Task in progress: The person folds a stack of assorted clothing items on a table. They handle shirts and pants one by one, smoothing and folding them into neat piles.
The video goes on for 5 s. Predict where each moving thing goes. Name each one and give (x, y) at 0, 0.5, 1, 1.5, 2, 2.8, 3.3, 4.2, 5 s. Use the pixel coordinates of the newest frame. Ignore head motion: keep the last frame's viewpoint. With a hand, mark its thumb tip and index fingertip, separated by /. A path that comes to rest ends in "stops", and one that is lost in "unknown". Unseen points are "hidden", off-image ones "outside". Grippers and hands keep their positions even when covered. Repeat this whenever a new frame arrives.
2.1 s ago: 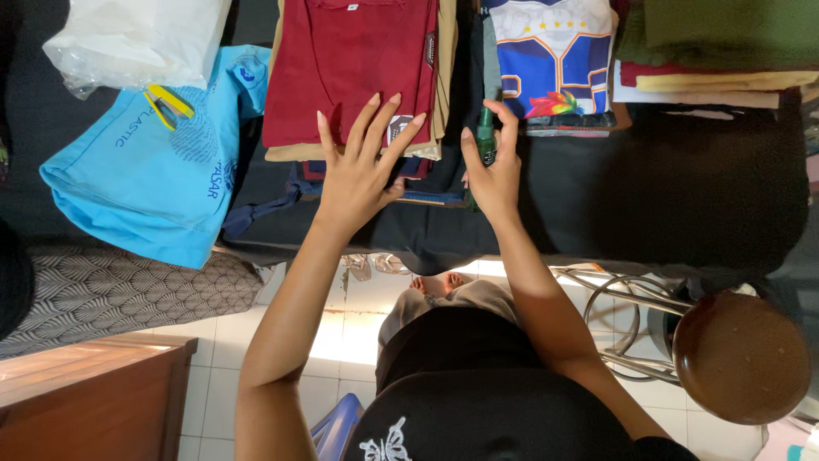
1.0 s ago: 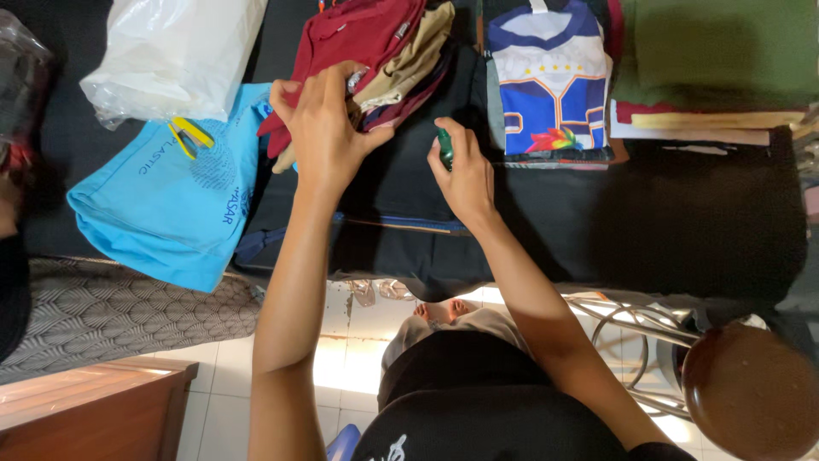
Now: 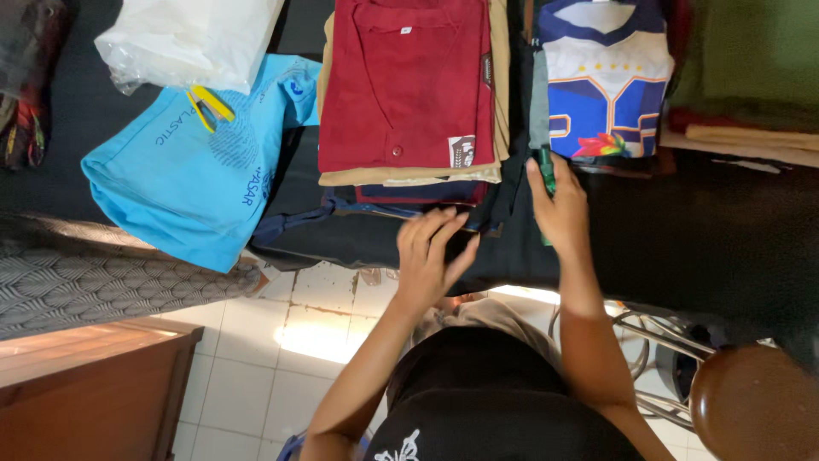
green spray bottle: (548, 182) (562, 201) (562, 201) (562, 201) (562, 201) (562, 201) (562, 201) (550, 186) (520, 159)
stack of folded maroon and tan clothes: (409, 87) (409, 87) (414, 91) (439, 84) (438, 68) (617, 30) (639, 51) (647, 66) (647, 66)
stack of folded cream, black and navy clothes: (420, 192) (420, 192) (425, 184) (450, 184) (445, 162) (599, 146) (620, 155) (632, 146) hidden
left hand: (475, 235)/(464, 213) (441, 233)/(458, 215) (379, 196)/(405, 184) (314, 148)/(389, 144) (386, 86)/(388, 83) (583, 51)/(569, 52) (592, 89)/(512, 45) (530, 89)/(540, 66) (459, 178)/(436, 144)
right hand: (531, 163)/(544, 148) (523, 150)/(472, 175) (478, 136)/(473, 125) (521, 133)/(501, 138) (506, 75)/(491, 83) (682, 61)/(684, 82) (708, 90)/(766, 57) (553, 196)/(572, 163) (507, 154)/(539, 102)

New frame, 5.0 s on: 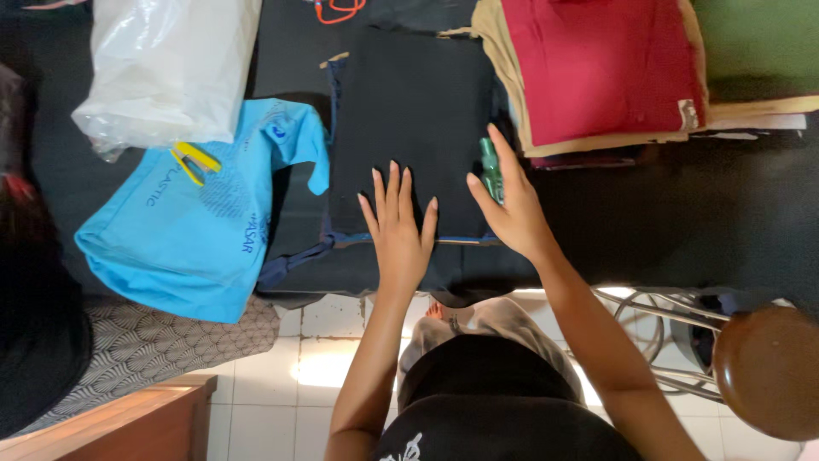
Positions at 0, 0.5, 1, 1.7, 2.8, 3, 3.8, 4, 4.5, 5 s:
green spray bottle: (491, 173) (475, 133) (461, 101) (550, 174) (487, 132) (499, 152) (530, 201) (532, 200) (482, 156) (530, 205)
stack of folded black and blue clothes: (412, 131) (412, 131) (412, 131) (412, 131) (407, 96) (406, 101) (422, 120) (419, 115) (409, 86) (417, 118)
left hand: (433, 202)/(406, 173) (423, 215)/(395, 181) (421, 215)/(391, 179) (463, 218)/(476, 161) (355, 122)/(362, 101) (393, 135)/(362, 127) (456, 213)/(479, 162) (461, 199)/(458, 150) (426, 122)/(404, 90) (454, 219)/(477, 163)
right hand: (474, 175)/(495, 123) (406, 106)/(402, 75) (440, 93)/(444, 64) (530, 154)/(535, 153) (468, 111)/(478, 143) (483, 127)/(483, 161) (541, 154)/(522, 190) (546, 146)/(523, 181) (463, 140)/(475, 165) (535, 153)/(518, 190)

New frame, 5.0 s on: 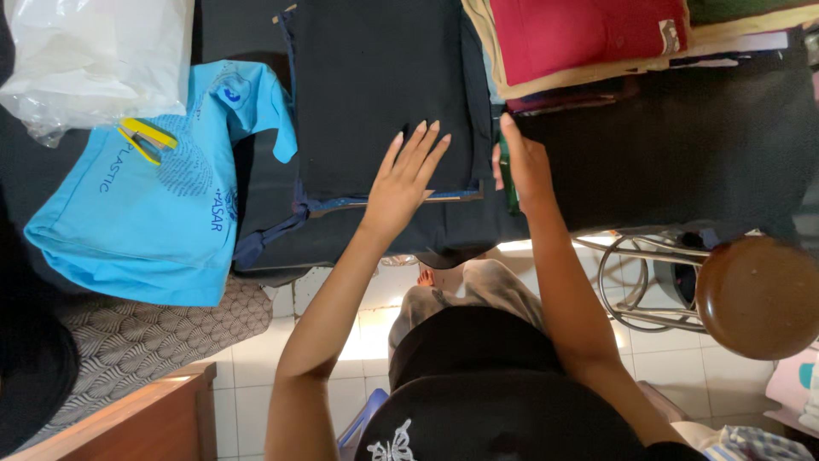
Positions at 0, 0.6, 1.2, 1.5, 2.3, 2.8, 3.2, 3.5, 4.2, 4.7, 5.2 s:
green spray bottle: (508, 174) (505, 212) (437, 152) (454, 118) (524, 183) (507, 184) (451, 127) (451, 108) (501, 177) (517, 179) (502, 177)
stack of folded black and blue clothes: (381, 90) (381, 90) (376, 44) (379, 44) (392, 87) (389, 77) (361, 42) (359, 41) (385, 88) stops
left hand: (431, 195)/(449, 133) (426, 195)/(447, 135) (392, 77)/(363, 27) (388, 85)/(361, 34) (456, 188)/(463, 126) (454, 157)/(444, 102) (378, 81)/(353, 47) (381, 88)/(355, 48) (448, 182)/(447, 118) (449, 193)/(462, 122) (452, 168)/(440, 114)
right hand: (509, 119)/(496, 160) (510, 160)/(494, 198) (415, 140)/(437, 149) (438, 98)/(442, 132) (544, 125)/(516, 163) (519, 127)/(498, 164) (440, 106)/(438, 145) (446, 79)/(441, 119) (526, 116)/(497, 152) (543, 118)/(513, 155) (518, 120)/(496, 160)

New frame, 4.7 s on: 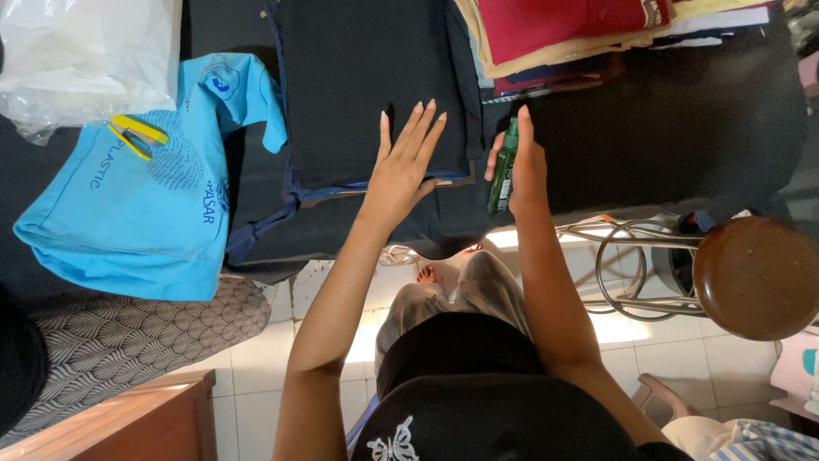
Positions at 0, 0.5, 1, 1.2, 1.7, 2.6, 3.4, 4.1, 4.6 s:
green spray bottle: (503, 170) (487, 170) (438, 110) (445, 100) (440, 121) (507, 187) (492, 170) (452, 88) (446, 106)
stack of folded black and blue clothes: (374, 85) (365, 78) (330, 50) (332, 49) (334, 50) (366, 90) (360, 78) (331, 49) (341, 58)
left hand: (436, 187)/(445, 114) (438, 161)/(422, 106) (359, 93)/(323, 59) (362, 96)/(324, 59) (369, 105)/(337, 67) (433, 194)/(433, 123) (433, 164)/(420, 111) (377, 103)/(337, 59) (384, 106)/(345, 61)
right hand: (527, 108)/(498, 146) (501, 111)/(481, 152) (426, 95)/(430, 130) (432, 77)/(440, 98) (424, 101)/(437, 119) (519, 121)/(496, 157) (496, 124)/(484, 162) (446, 64)/(445, 87) (437, 95)/(438, 125)

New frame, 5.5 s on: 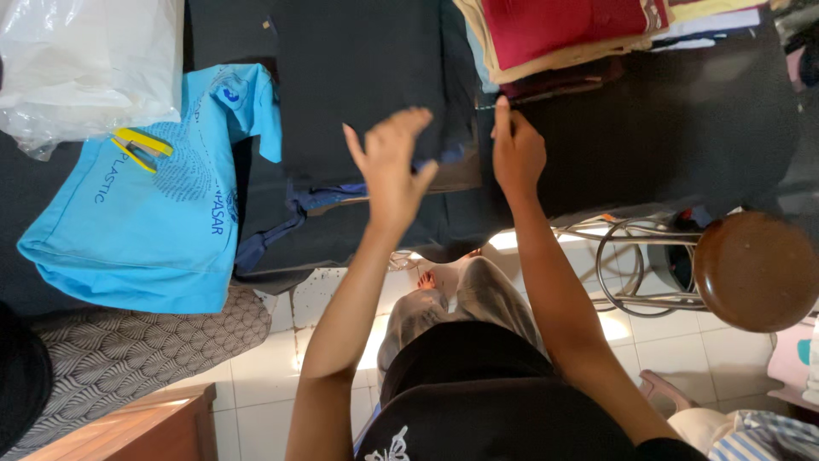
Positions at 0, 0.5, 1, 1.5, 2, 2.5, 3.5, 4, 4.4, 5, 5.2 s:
green spray bottle: (502, 134) (440, 153) (440, 112) (266, 23) (228, 31) stops
stack of folded black and blue clothes: (367, 79) (362, 108) (362, 108) (362, 108) (362, 108) (384, 127) (378, 128) stops
left hand: (434, 169)/(426, 115) (390, 120)/(356, 80) (376, 86)/(349, 47) (395, 115)/(363, 75) (369, 91)/(350, 55) (306, 179)/(283, 172) (345, 86)/(322, 39) (352, 96)/(311, 70) (371, 103)/(362, 90) (526, 125)/(540, 111) (483, 126)/(495, 118)
right hand: (503, 101)/(496, 128) (421, 140)/(449, 90) (399, 102)/(416, 85) outside (393, 140)/(393, 98) (447, 178)/(492, 139) (375, 105)/(379, 47) (376, 132)/(393, 75) (456, 182)/(455, 136) (613, 40)/outside (629, 57)/(601, 17)

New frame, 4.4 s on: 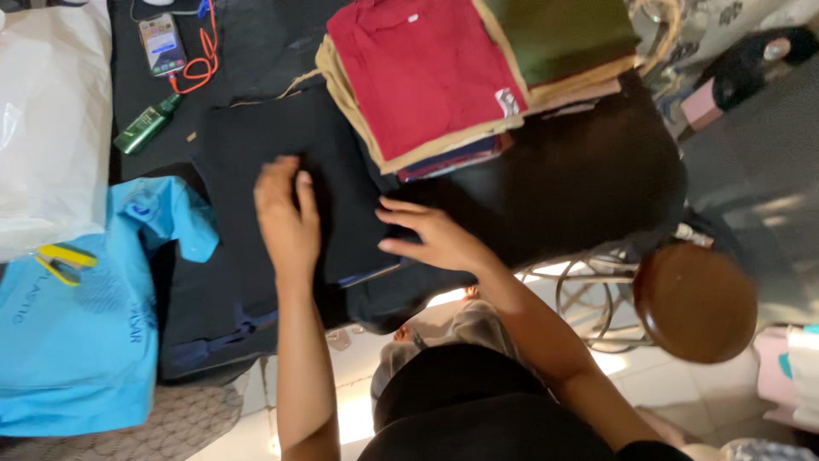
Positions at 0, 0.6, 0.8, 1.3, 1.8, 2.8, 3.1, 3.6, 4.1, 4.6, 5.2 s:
stack of folded maroon and tan clothes: (426, 77) (426, 77) (426, 77) (429, 83) (446, 67) (325, 105) (330, 179) (330, 191) (330, 191) (324, 184) (334, 188)
left hand: (300, 180)/(292, 168) (438, 186)/(450, 172) (402, 189)/(413, 181) (348, 151)/(365, 159) (381, 110)/(386, 151) (217, 145)/(174, 102) (277, 234)/(252, 221) (286, 236)/(218, 214) (301, 188)/(267, 169) (273, 189)/(266, 190) (286, 245)/(281, 242)
right hand: (385, 240)/(381, 200) (493, 114)/(473, 82) (505, 128)/(476, 101) (560, 115)/(549, 117) (570, 55)/(536, 82) (410, 88)/(404, 44) (398, 212)/(395, 174) (424, 201)/(453, 153) (364, 196)/(362, 159) (373, 158)/(384, 138) (401, 207)/(418, 191)

